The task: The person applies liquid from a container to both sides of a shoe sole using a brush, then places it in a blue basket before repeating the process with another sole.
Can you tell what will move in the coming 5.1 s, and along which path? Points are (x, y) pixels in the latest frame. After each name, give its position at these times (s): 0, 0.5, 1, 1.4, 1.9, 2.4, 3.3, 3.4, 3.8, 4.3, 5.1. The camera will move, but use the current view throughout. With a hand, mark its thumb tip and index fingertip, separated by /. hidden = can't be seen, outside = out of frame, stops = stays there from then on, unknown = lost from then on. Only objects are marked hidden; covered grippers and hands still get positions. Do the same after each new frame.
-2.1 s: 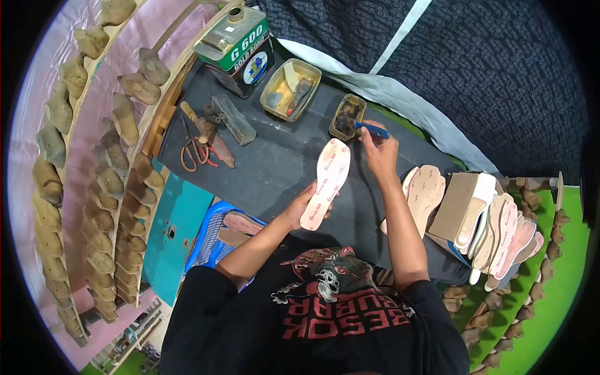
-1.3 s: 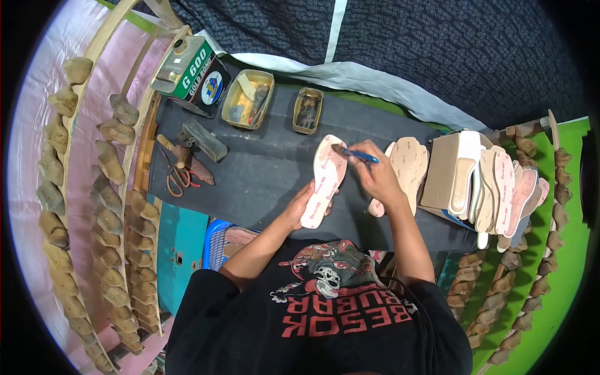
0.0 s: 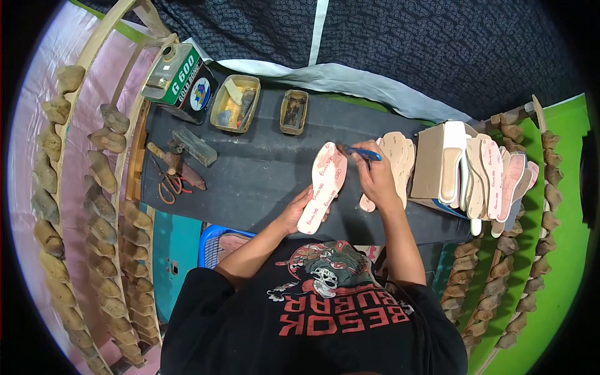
pink insole with red print: (323, 187) (324, 185) (324, 185) (325, 186) (320, 186) (303, 183) (293, 181) (294, 179) (304, 175) (309, 178) (310, 179)
blue-handled glue brush: (360, 152) (363, 152) (357, 146) (356, 146) (359, 148) (320, 126) (311, 105) (319, 106) (337, 134) (338, 143) (339, 154)
left hand: (310, 190)/(326, 185) (311, 186)/(326, 183) (311, 189)/(326, 185) (312, 190)/(327, 185) (308, 188)/(324, 184) (291, 187)/(306, 182) (281, 182)/(297, 178) (282, 181)/(300, 177) (290, 176)/(310, 174) (296, 179)/(314, 175) (297, 179)/(314, 174)
right hand: (355, 155)/(356, 151) (361, 153)/(362, 150) (353, 148)/(354, 145) (351, 146)/(352, 144) (356, 151)/(356, 147) (316, 127)/(319, 124) (305, 107)/(307, 106) (312, 106)/(313, 107) (333, 138)/(334, 135) (336, 146)/(337, 142) (336, 156)/(336, 154)

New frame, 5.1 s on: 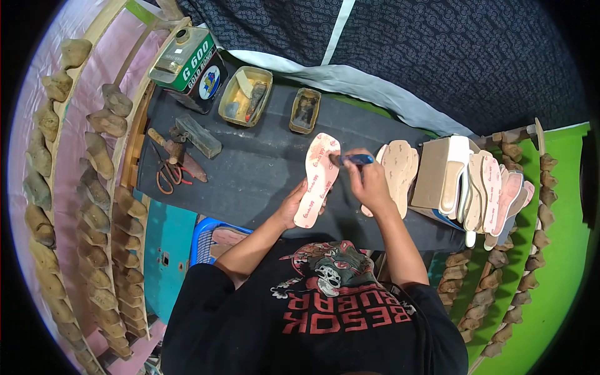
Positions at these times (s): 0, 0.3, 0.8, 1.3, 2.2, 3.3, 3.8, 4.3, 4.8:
pink insole with red print: (318, 180) (323, 179) (325, 181) (326, 184) (322, 179) (299, 179) (319, 172) (325, 184) (325, 178)
blue-handled glue brush: (352, 159) (347, 173) (352, 169) (361, 163) (344, 173) (321, 116) (329, 186) (340, 164) (338, 180)
left hand: (305, 180)/(322, 176) (308, 180)/(325, 177) (311, 183)/(329, 180) (313, 185)/(330, 182) (310, 181)/(325, 173) (287, 181)/(304, 175) (306, 172)/(322, 169) (313, 182)/(330, 186) (312, 178)/(328, 172)
right hand: (349, 161)/(350, 159) (345, 176)/(345, 170) (347, 174)/(349, 166) (356, 166)/(356, 160) (340, 175)/(339, 168) (317, 121)/(318, 114) (332, 194)/(326, 180) (336, 170)/(336, 160) (337, 187)/(337, 176)

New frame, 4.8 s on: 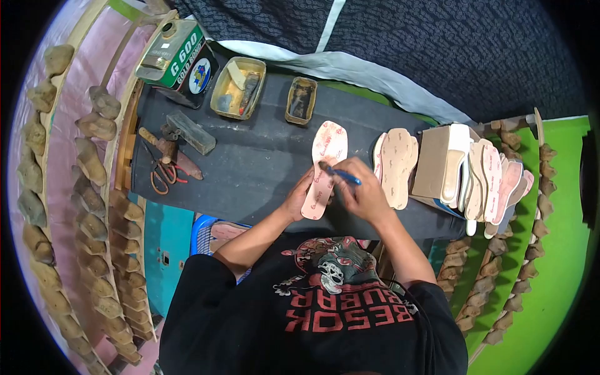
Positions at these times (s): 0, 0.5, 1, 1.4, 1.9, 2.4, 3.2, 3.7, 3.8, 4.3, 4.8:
pink insole with red print: (324, 170) (333, 166) (341, 174) (361, 189) (361, 182) (352, 174) (348, 165) (325, 180) (315, 183) (266, 200) (317, 158)
blue-handled glue brush: (339, 173) (358, 186) (370, 211) (402, 203) (386, 229) (387, 196) (362, 208) (356, 138) (339, 125) (307, 111) (354, 152)
left hand: (311, 171)/(327, 164) (320, 167)/(333, 158) (328, 177)/(337, 163) (351, 194)/(360, 181) (349, 186)/(362, 173) (339, 178)/(351, 164) (335, 167)/(352, 160) (311, 183)/(329, 181) (300, 187)/(319, 183) (254, 209)/(270, 198) (304, 163)/(322, 157)
right hand: (339, 181)/(338, 169) (357, 192)/(358, 181) (368, 217)/(368, 207) (402, 210)/(405, 198) (387, 234)/(386, 227) (386, 202)/(389, 193) (367, 214)/(362, 203) (354, 144)/(353, 133) (339, 131)/(338, 120) (309, 113)/(308, 104) (360, 162)/(355, 145)

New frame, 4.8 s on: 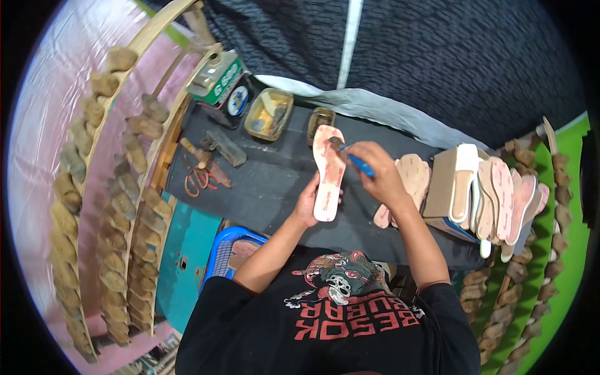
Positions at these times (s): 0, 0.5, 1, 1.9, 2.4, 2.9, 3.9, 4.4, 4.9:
pink insole with red print: (329, 172) (359, 152) (355, 151) (362, 160) (363, 163) (353, 158) (368, 174) stops
blue-handled glue brush: (352, 157) (369, 196) (361, 197) (385, 183) (387, 183) (372, 203) (402, 170) (414, 165) (381, 200)
left hand: (317, 175)/(333, 172) (346, 152)/(366, 155) (341, 150)/(362, 154) (347, 158)/(367, 159) (351, 160)/(369, 162) (340, 155)/(360, 158) (355, 172)/(372, 169) (352, 173)/(374, 174) (355, 167)/(373, 168)
right hand: (359, 168)/(352, 150) (373, 208)/(366, 188) (361, 205)/(358, 191) (385, 195)/(383, 180) (387, 195)/(385, 179) (374, 212)/(370, 198) (398, 176)/(401, 167) (408, 169)/(413, 161) (381, 209)/(379, 197)

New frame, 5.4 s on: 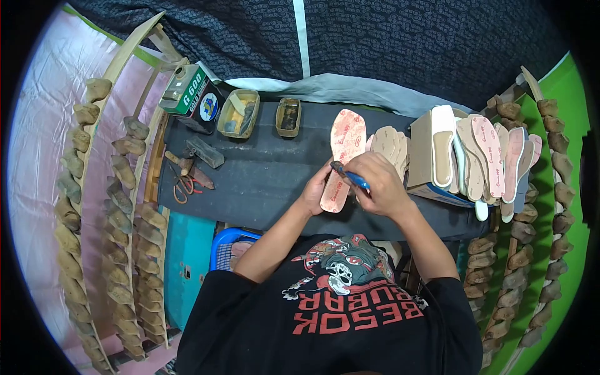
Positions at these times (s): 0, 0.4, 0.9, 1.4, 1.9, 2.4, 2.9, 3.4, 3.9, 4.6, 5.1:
pink insole with red print: (343, 160) (342, 167) (341, 177) (300, 192) (273, 160) (265, 165) (276, 205) (256, 256) (255, 276) (244, 256) (246, 251)
blue-handled glue brush: (351, 175) (401, 142) (362, 180) (339, 148) (301, 127) (296, 127) stops
left hand: (329, 161)/(346, 157) (328, 166)/(349, 162) (329, 176)/(343, 166) (292, 196)/(296, 183) (265, 163)/(272, 152) (257, 170)/(263, 159) (272, 213)/(272, 202) (255, 260)/(254, 251) (263, 279)/(261, 274) (259, 264)/(262, 260) (270, 274)/(275, 269)
right hand: (352, 179)/(351, 168) (394, 144)/(390, 143) (357, 171)/(350, 171) (340, 137)/(336, 143) (300, 129)/(302, 122) (295, 130)/(302, 121) (294, 207)/(287, 194) (278, 258)/(265, 249) (275, 277)/(266, 267) (269, 258)/(264, 255) (274, 273)/(272, 268)

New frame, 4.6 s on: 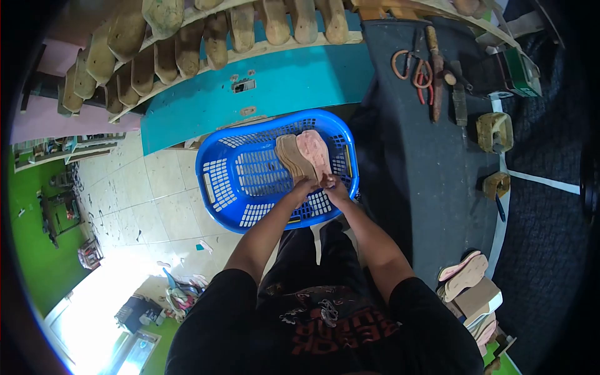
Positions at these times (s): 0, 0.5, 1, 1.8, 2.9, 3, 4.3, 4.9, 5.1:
pink insole with red print: (457, 267) (457, 267) (457, 267) (457, 267) (457, 251) (459, 245) (458, 243) (460, 216) (462, 213)
left hand: (316, 182)/(316, 179) (328, 215)/(328, 211) (402, 254)/(404, 245) (459, 282)/(458, 264) (457, 259)/(453, 255) (469, 247)/(462, 245) (473, 234)/(472, 246) (471, 204)/(472, 221) (471, 202)/(474, 221)
right hand: (322, 185)/(321, 176) (330, 217)/(330, 208) (400, 259)/(405, 246) (440, 283)/(446, 278) (449, 271)/(452, 261) (449, 267)/(452, 257) (476, 255)/(480, 248) (501, 206)/(505, 202) (502, 209)/(504, 205)

